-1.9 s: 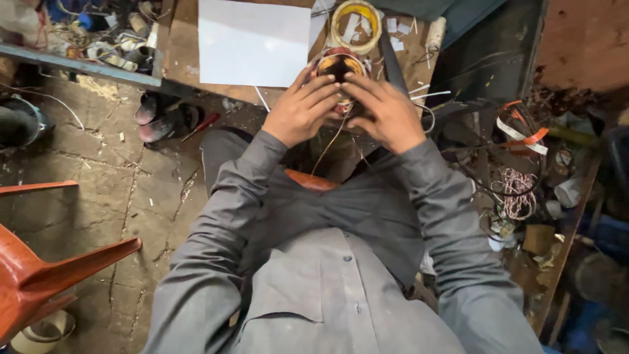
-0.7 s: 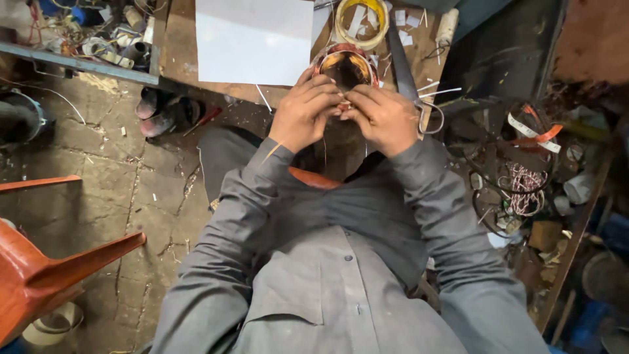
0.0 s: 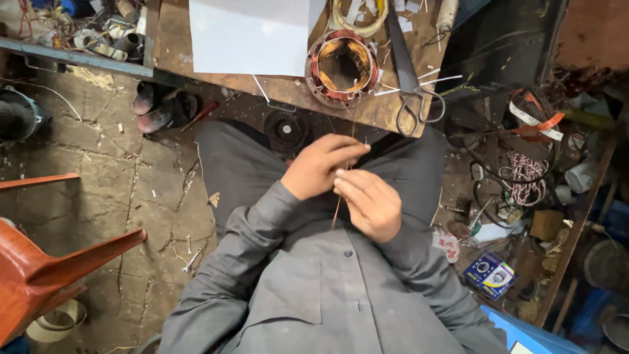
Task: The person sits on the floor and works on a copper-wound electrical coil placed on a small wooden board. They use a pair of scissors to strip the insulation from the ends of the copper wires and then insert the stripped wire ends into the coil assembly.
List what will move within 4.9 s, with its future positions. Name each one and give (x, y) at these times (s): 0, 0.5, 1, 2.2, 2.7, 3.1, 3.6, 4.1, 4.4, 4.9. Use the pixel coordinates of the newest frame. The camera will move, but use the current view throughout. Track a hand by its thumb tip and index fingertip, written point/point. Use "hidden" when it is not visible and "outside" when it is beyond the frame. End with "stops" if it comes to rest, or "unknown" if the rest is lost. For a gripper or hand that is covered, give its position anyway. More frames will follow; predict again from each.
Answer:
thin copper wire ends: (343, 182) (344, 161) (482, 109) (290, 139) (313, 139) (325, 139) (329, 135) (322, 169) (330, 128) (334, 137)
left hand: (350, 170)/(367, 149) (325, 188)/(347, 170) (295, 149)/(302, 136) (248, 108)/(242, 90) (53, 148)/(32, 121) (322, 114)/(299, 71) (331, 158)/(337, 150) (346, 218)/(348, 211) (298, 228)/(305, 213) (332, 109)/(322, 101)
right hand: (340, 187)/(338, 178) (358, 112)/(363, 108) (553, 139)/(529, 154) (434, 159)/(422, 163) (372, 99)/(381, 73) (323, 157)/(318, 151) (350, 199)/(337, 186) (340, 107)/(320, 110) (344, 134)/(330, 134) (337, 146)/(327, 147)

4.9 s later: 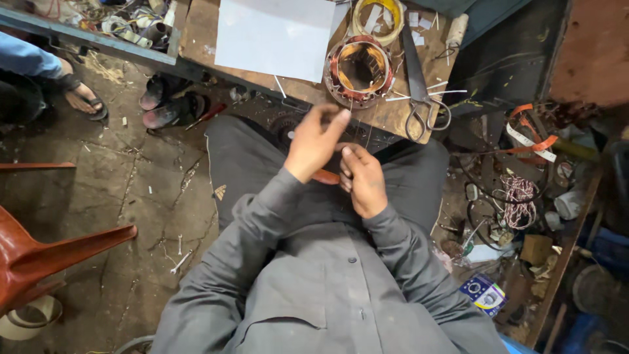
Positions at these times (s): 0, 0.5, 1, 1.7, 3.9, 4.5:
copper-wound stator coil: (359, 72) (359, 72) (359, 72) (359, 72) (359, 72) (371, 67)
large metal scissors: (418, 91) (418, 91) (414, 95) (390, 209) (425, 89) hidden
thin copper wire ends: (346, 140) (347, 127) (320, 158) (320, 167) hidden hidden
left hand: (345, 113)/(336, 105) (343, 136)/(354, 145) (315, 170)/(326, 179) (311, 180)/(322, 188) outside (354, 80)/(359, 38)
right hand: (345, 151)/(336, 150) (348, 210)/(354, 178) (419, 121)/(435, 97) (390, 213)/(418, 189) (410, 120)/(427, 102) (380, 67)/(421, 17)

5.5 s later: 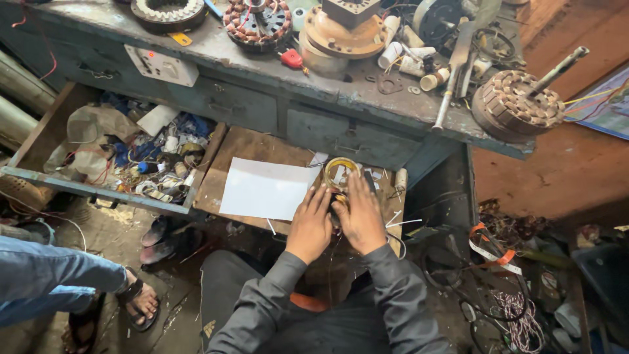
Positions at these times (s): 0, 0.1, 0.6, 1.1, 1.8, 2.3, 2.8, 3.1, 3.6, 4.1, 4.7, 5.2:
copper-wound stator coil: (339, 204) (338, 204) (331, 206) (333, 210) stops
left hand: (328, 217)/(328, 190) (328, 216)/(328, 191) (324, 217)/(325, 189) (326, 219)/(325, 193) (325, 217)/(326, 191) (343, 231)/(332, 211) (326, 230)/(326, 225) (316, 238)/(325, 215) (325, 237)/(326, 220) (322, 231)/(326, 221) (323, 230)/(324, 222) (343, 240)/(332, 220)
right hand: (336, 204)/(353, 175) (335, 203)/(354, 171) (324, 209)/(333, 182) (327, 206)/(338, 177) (322, 211)/(331, 183) (378, 252)/(377, 238) (358, 260)/(360, 247) (328, 245)/(337, 207) (331, 242)/(332, 217) (340, 233)/(331, 219) (336, 229)/(331, 220) (355, 263)/(362, 244)

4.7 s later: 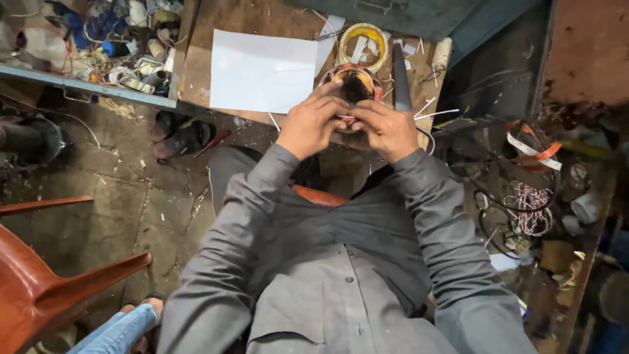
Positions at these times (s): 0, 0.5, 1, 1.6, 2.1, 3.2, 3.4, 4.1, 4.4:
left hand: (341, 123)/(343, 113) (366, 135)/(353, 109) (349, 123)/(347, 108) (346, 141)/(347, 90) (346, 134)/(348, 93) (348, 126)/(345, 118) stops
right hand: (358, 122)/(352, 110) (379, 166)/(391, 144) (366, 202)/(369, 182) (354, 141)/(380, 95) (355, 142)/(360, 103) (351, 129)/(357, 114) (354, 129)/(358, 116) (352, 131)/(361, 118) (352, 133)/(359, 115)

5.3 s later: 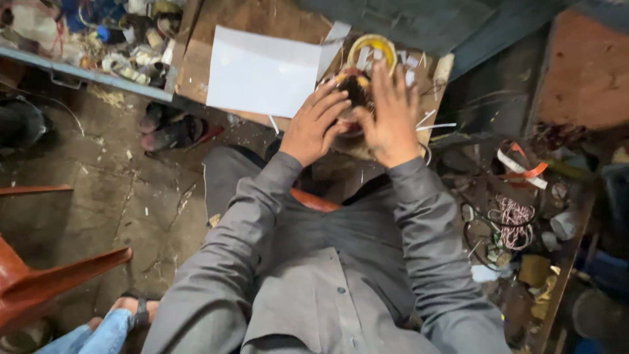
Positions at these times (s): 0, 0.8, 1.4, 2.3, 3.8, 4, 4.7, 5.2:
copper-wound stator coil: (352, 100) (349, 93) (381, 124) (362, 93) stops
large metal scissors: (410, 111) (410, 111) (410, 111) (410, 111) (410, 111) (391, 124) (415, 149) (422, 197)
left hand: (344, 128)/(347, 103) (314, 119)/(307, 104) (342, 155)/(321, 89) (339, 202)/(342, 183) (313, 226)/(316, 231) (272, 166)/(284, 169) (320, 140)/(325, 140) (329, 174)/(329, 172)
right hand: (351, 111)/(378, 64) (359, 89)/(384, 82) (394, 98)/(375, 75) (353, 93)/(322, 79) (401, 167)/(403, 161) (403, 130)/(413, 113) (409, 161)/(427, 135) (423, 201)/(441, 178)

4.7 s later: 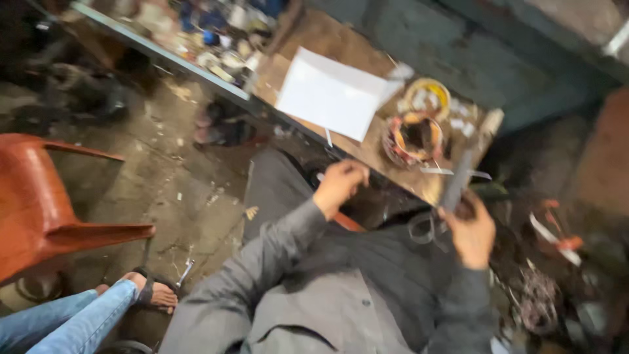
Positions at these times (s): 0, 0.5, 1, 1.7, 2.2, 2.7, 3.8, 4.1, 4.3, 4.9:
large metal scissors: (452, 197) (450, 246) (475, 266) (443, 261) (446, 259) (454, 249) (439, 254) (464, 260) (494, 261) (471, 268)
left hand: (362, 174)/(365, 175) (367, 204)/(367, 202) (386, 182)/(384, 175) (384, 146)/(382, 141) (352, 175)/(350, 172) (337, 177)/(340, 172) (365, 251)/(359, 251) (385, 226)/(382, 233) (399, 246)/(396, 256) (383, 149)/(419, 139)
right hand: (441, 210)/(461, 189) (448, 255)/(470, 235) (456, 257)/(460, 234) (453, 254)/(439, 237) (443, 267)/(433, 256) (449, 260)/(443, 248) (444, 264)/(436, 253) (475, 268)/(463, 253) (515, 267)/(494, 255) (481, 275)/(466, 259)

